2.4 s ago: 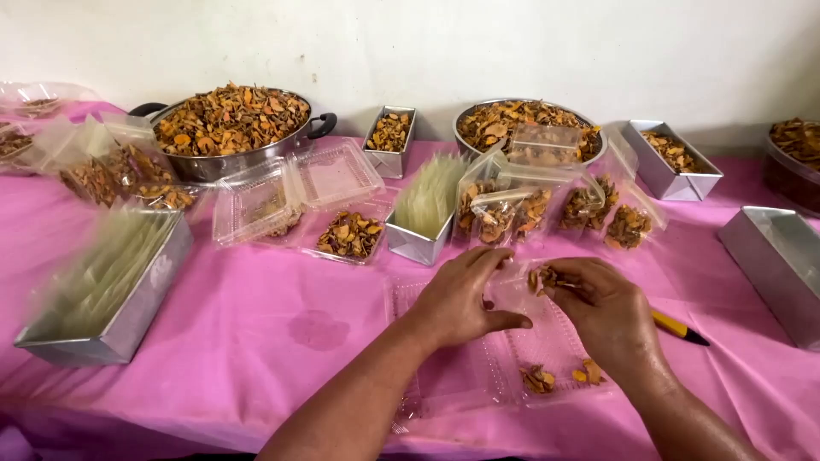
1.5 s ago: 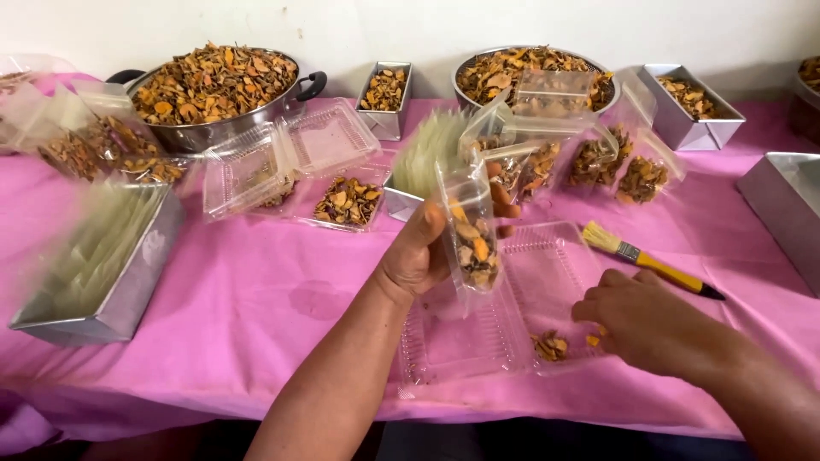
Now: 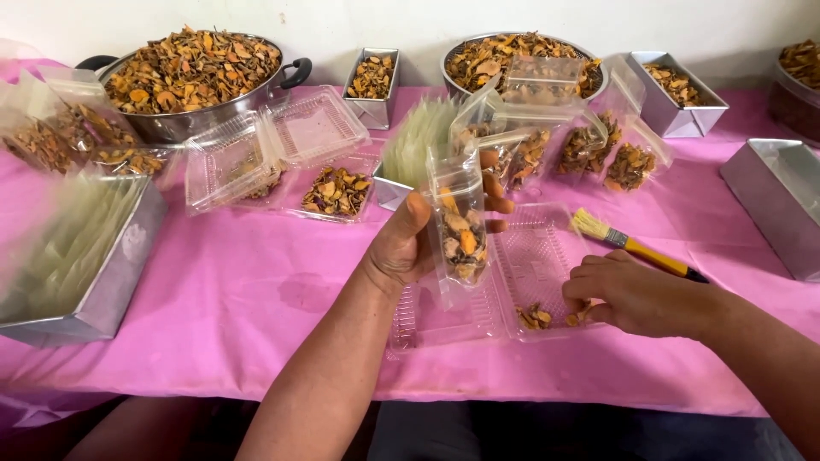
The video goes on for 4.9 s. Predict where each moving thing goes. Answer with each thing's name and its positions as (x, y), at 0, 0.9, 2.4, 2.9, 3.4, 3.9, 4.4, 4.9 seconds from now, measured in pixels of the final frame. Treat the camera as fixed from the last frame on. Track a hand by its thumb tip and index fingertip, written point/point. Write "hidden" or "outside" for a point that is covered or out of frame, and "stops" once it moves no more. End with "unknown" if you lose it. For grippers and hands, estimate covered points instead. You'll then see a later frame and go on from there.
small clear zip bag of dried slices: (460, 228) (505, 239) (485, 222) (496, 225) (507, 235) (509, 240) (504, 230) (501, 231)
small bunch of dried orange slices: (577, 315) (568, 196) hidden hidden hidden hidden hidden hidden
left hand: (413, 202)/(494, 160) (521, 283)/(526, 198) (510, 236)/(500, 165) (521, 256)/(504, 168) (534, 273)/(524, 191) (532, 279)/(523, 191) (524, 266)/(522, 186) (523, 262)/(520, 182)
right hand: (578, 323)/(584, 325) (565, 206)/(557, 194) (529, 336)/(515, 327) (526, 319)/(520, 315) (554, 210)/(548, 196) (526, 225)/(544, 220) (538, 333)/(516, 322) (532, 327)/(544, 321)

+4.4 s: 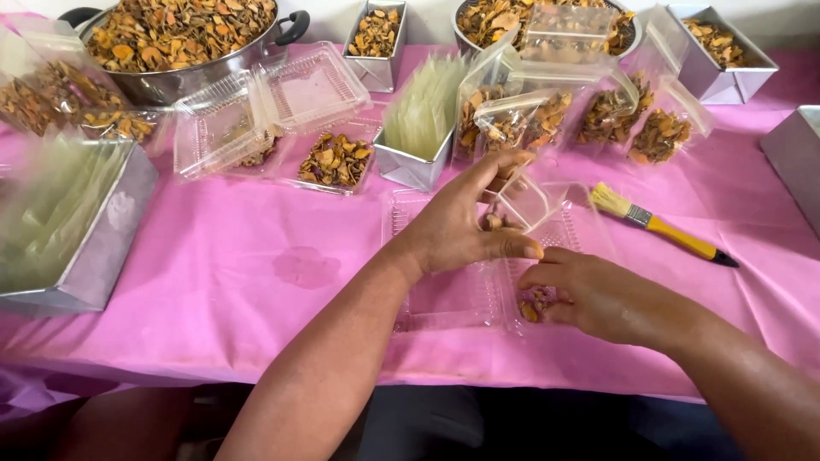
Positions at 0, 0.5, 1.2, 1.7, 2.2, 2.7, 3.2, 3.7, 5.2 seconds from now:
small clear zip bag of dried slices: (515, 207) (512, 208) (516, 206) (506, 190) (513, 198) (507, 199) (530, 185) (521, 180) (512, 206)
small bunch of dried orange slices: (533, 305) (530, 303) (530, 303) (529, 300) (604, 154) hidden hidden hidden hidden
left hand: (536, 249)/(538, 157) (535, 244)/(536, 152) (537, 251)/(533, 165) (529, 230)/(523, 138) (531, 240)/(527, 152) (533, 231)/(523, 149) (511, 183)/(518, 159) (498, 165)/(504, 144) (510, 185)/(513, 181)
right hand: (547, 317)/(525, 305) (542, 311)/(554, 305) (563, 169)/(555, 152) (530, 316)/(524, 307) (597, 164)/(613, 140) (524, 252)/(516, 198) (587, 163)/(574, 162) (578, 140)/(557, 141) (521, 186)/(522, 180)

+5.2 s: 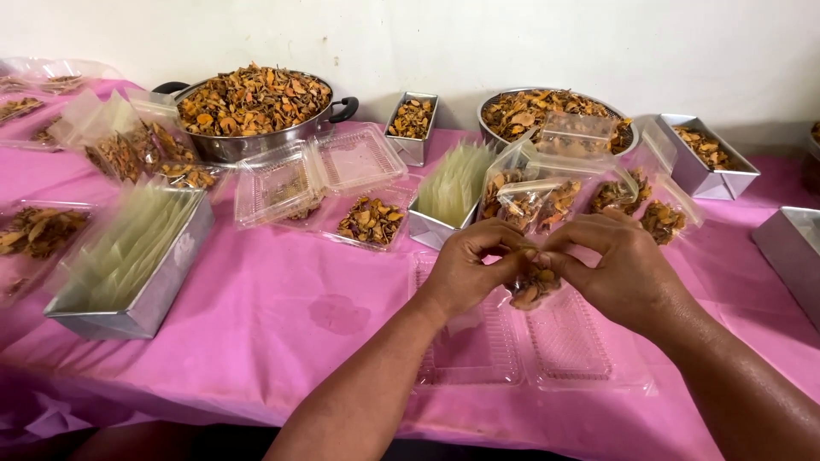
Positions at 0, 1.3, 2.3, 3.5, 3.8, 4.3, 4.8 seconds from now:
left hand: (530, 256)/(533, 253) (530, 256)/(531, 246) (528, 254)/(526, 247) (517, 245)/(517, 234) (519, 243)/(520, 237) (522, 247)/(521, 238) (526, 257)/(528, 246)
right hand: (540, 257)/(540, 252) (559, 251)/(577, 275) (571, 251)/(582, 270) (587, 252)/(586, 239) (595, 249)/(593, 244) (592, 251)/(594, 249) (566, 269)/(563, 270)

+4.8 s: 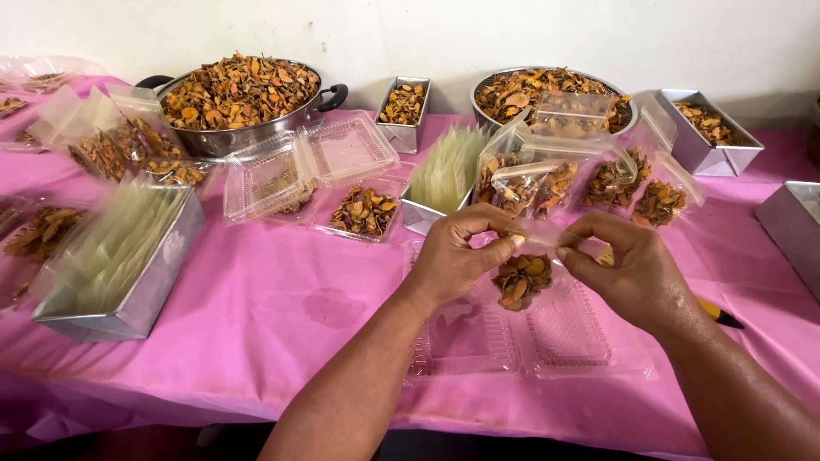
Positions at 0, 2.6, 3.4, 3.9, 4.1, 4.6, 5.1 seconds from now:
small clear zip bag of dried slices: (527, 269) (572, 212) (533, 232) (765, 118) (707, 157) (666, 160) (666, 160)
clear plastic clamshell container: (520, 311) (520, 311) (520, 311) (520, 311) (509, 299) (510, 300) (513, 286)
left hand: (520, 242)/(522, 230) (540, 224)/(544, 200) (491, 244)/(484, 223) (527, 287)/(537, 258) (526, 318)/(545, 298) (526, 317)/(539, 302) (495, 265)/(511, 244)
right hand: (562, 252)/(559, 254) (627, 174)/(619, 152) (570, 233)/(562, 221) outside/(809, 115) (737, 145)/(732, 151) (716, 146)/(700, 149) (725, 247)/(720, 243)

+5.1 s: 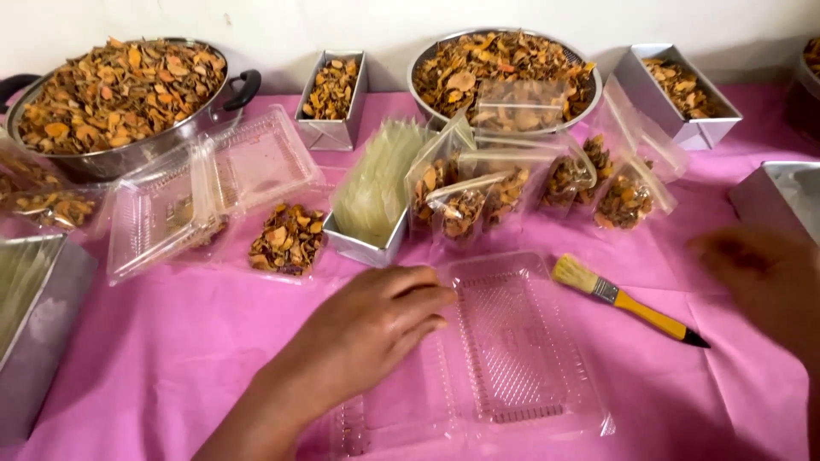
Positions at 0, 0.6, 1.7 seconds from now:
clear plastic clamshell container: (459, 359) (457, 359) (185, 172)
left hand: (439, 328)/(456, 300) (488, 435)/(486, 388) (204, 226)/(208, 227)
right hand: (700, 252)/(695, 247) (646, 326)/(644, 292) (644, 317)/(642, 296)

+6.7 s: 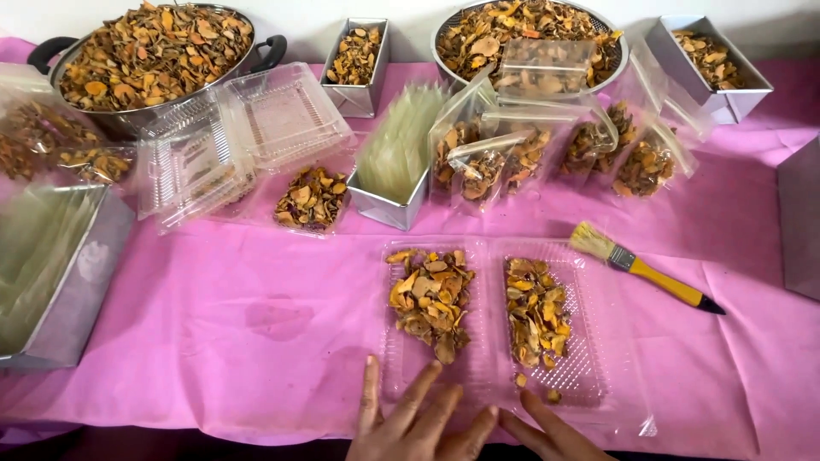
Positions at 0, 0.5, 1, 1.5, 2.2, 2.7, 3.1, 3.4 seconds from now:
yellow-handled brush: (643, 269) (643, 269) (679, 278) (647, 277) (574, 277) (557, 314) (574, 272) (566, 324)
left hand: (499, 455)/(494, 406) (517, 409)/(527, 393) (491, 411)/(538, 390) (503, 410)/(525, 387) (496, 405)/(523, 388) (492, 410)/(519, 388) (489, 424)/(521, 385) (490, 424)/(518, 384)
right hand: (530, 392)/(510, 396) (693, 349)/(680, 308) (729, 308)/(714, 288) unknown

